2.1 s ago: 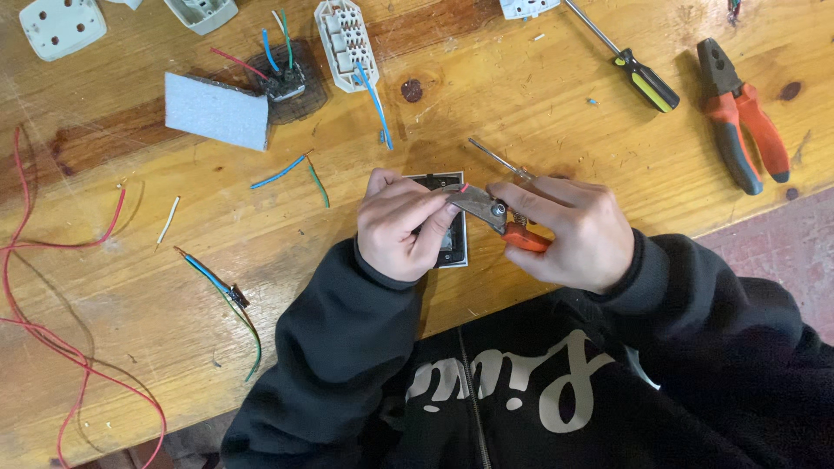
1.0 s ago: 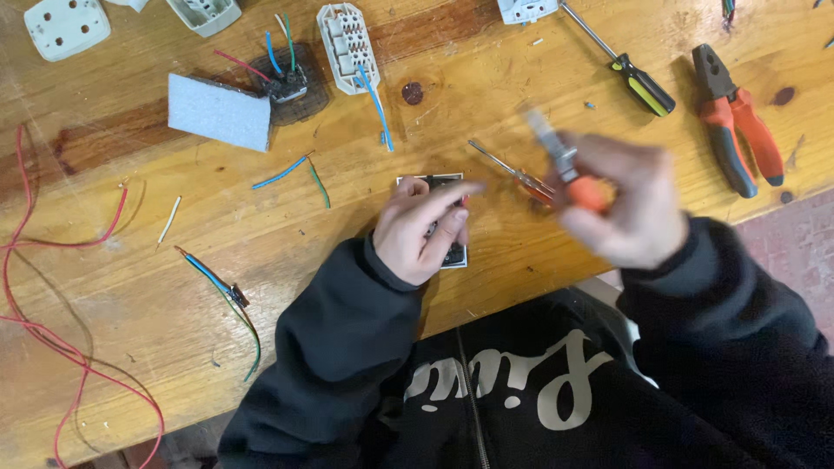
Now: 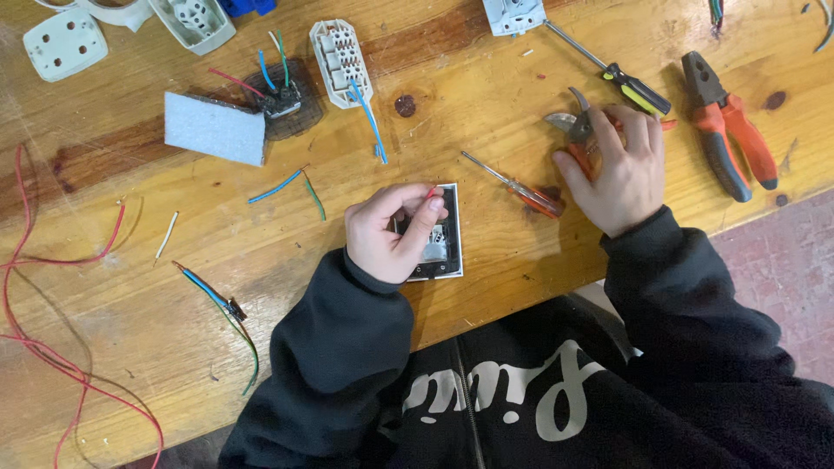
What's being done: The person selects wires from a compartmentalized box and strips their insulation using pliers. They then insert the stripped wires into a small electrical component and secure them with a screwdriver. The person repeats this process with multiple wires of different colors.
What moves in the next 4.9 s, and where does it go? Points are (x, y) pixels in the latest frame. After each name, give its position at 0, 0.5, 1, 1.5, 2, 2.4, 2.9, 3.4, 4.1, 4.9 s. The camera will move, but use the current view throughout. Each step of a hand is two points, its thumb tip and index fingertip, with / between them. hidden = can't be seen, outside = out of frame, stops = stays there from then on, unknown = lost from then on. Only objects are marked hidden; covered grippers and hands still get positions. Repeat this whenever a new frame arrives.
orange and grey combination pliers: (721, 120) (721, 120) (721, 120) (715, 117) (718, 165) (631, 217) (581, 203) (579, 214) (579, 224) (580, 231)
short red wire: (427, 195) (435, 200) (432, 189) (495, 192) (478, 157) (468, 183) (455, 218) (464, 220) (481, 219) (488, 225)
left hand: (440, 199)/(439, 193) (447, 198)/(449, 188) (439, 192)/(443, 188) (503, 193)/(497, 196) (491, 166)/(485, 147) (475, 190)/(479, 185) (478, 211)/(478, 211) (485, 216)/(485, 216) (498, 231)/(493, 207) (496, 224)/(495, 226)
right hand: (555, 155)/(588, 113) (571, 148)/(573, 135) (638, 137)/(645, 132) (681, 141)/(713, 128) (697, 198)/(677, 164) (618, 255)/(597, 259) (577, 209)/(614, 218) (561, 224)/(590, 204) (590, 235)/(613, 232) (587, 241)/(619, 236)

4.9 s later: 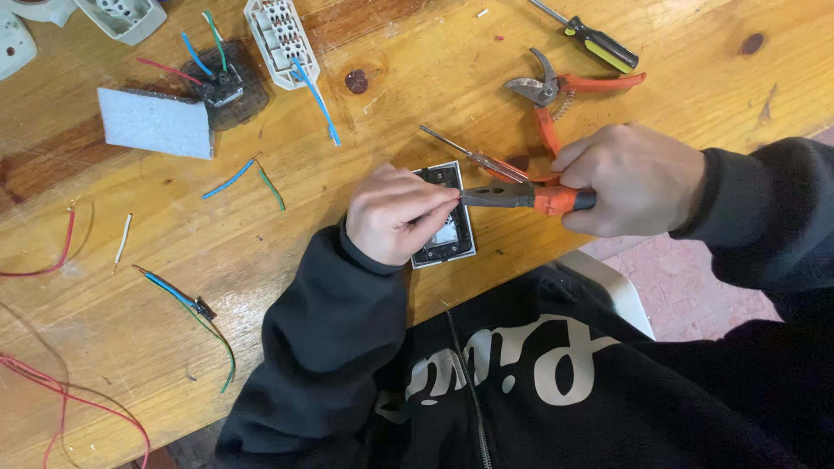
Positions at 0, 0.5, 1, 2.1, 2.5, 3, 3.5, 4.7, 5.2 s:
orange and grey combination pliers: (553, 197) (552, 190) (547, 173) (549, 182) stops
short red wire: (451, 198) (447, 192) (442, 192) (438, 190) (442, 192) (429, 198) (434, 193) (433, 192) (441, 194)
left hand: (458, 196)/(458, 198) (448, 190)/(450, 192) (443, 187)/(443, 200) (445, 189)/(450, 184) (446, 190)/(450, 192) (451, 195)/(450, 186) (447, 191)/(449, 187) (447, 189)/(448, 189) (452, 194)/(454, 200)
right hand: (560, 207)/(592, 199) (559, 198)/(587, 188) (539, 173)/(543, 155) (551, 187)/(574, 175) (555, 194)/(577, 179) (555, 203)/(580, 188) (562, 196)/(589, 187) (542, 188)/(574, 173) (545, 195)/(575, 179)

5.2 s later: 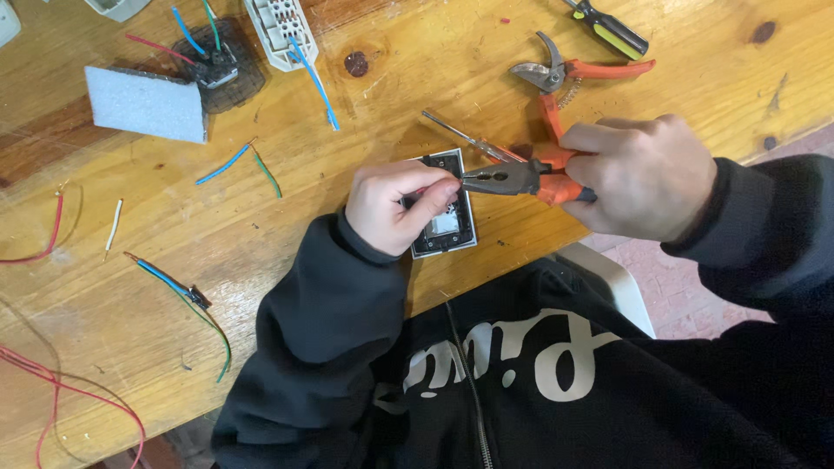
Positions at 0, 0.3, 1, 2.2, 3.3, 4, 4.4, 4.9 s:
orange and grey combination pliers: (554, 176) (553, 182) (554, 187) stops
right hand: (549, 187)/(581, 170) (555, 191)/(582, 180) (559, 196)/(546, 168) (558, 200)/(576, 182) (558, 201)/(569, 184) (557, 202)/(591, 194) (561, 200)/(575, 184) (558, 199)/(578, 185)

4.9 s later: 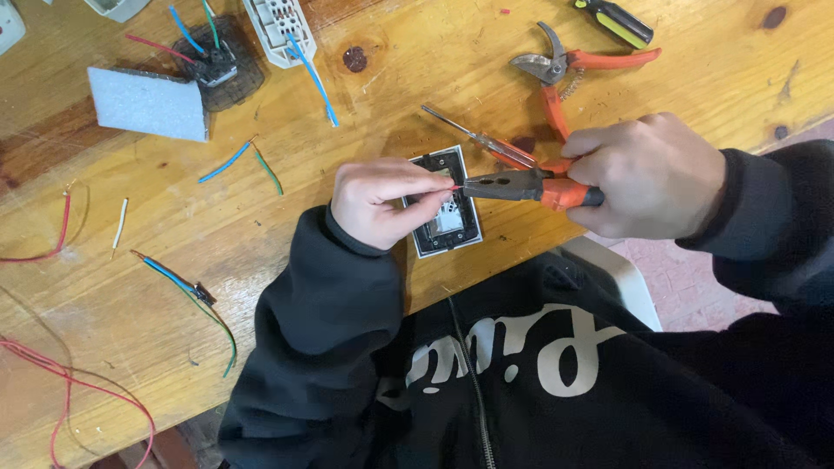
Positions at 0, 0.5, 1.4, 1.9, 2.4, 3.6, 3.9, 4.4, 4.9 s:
orange-handled pruning shears: (573, 82) (573, 82) (573, 82) (573, 82) (573, 82) (482, 216) (485, 210) (480, 206) (484, 198)
orange and grey combination pliers: (558, 186) (561, 184) outside outside stops
short red wire: (440, 190) (441, 190) (433, 154) (400, 134) (394, 149) (408, 184) (431, 179) (426, 168) (433, 157)
left hand: (449, 190)/(453, 182) (446, 187)/(451, 186) (424, 151)/(432, 165) (392, 131)/(411, 141) (410, 154)/(411, 149) (438, 177)/(423, 166) (454, 173)/(444, 164) (442, 158)/(438, 156) (433, 156)/(436, 155)
right hand: (561, 193)/(581, 178) (570, 193)/(588, 179) (692, 22)/(731, 21) (695, 13)/(710, 8) (547, 148)/(578, 75) (478, 240)/(457, 242) (481, 223)/(467, 229) (485, 215)/(468, 205) (482, 212)/(470, 203)

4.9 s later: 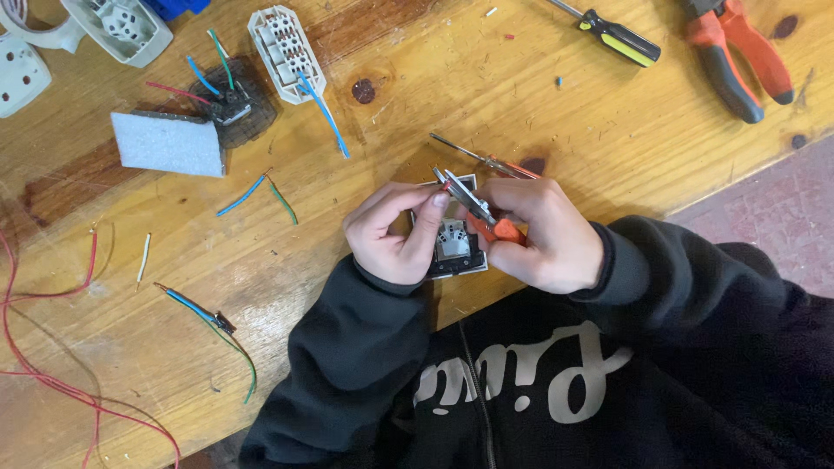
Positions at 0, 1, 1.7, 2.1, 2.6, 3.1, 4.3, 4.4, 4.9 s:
orange-handled pruning shears: (493, 225) (491, 220) (492, 217) (486, 216) (489, 225) (498, 212) (492, 215) (492, 214) (508, 212)
right hand: (491, 241)/(479, 232) (491, 232)/(473, 229) (491, 229)/(477, 223) (483, 227)/(481, 226) (481, 235)/(459, 193) (486, 215)/(472, 177) (461, 213)/(471, 190) (463, 208)/(470, 190) (495, 217)/(470, 183)

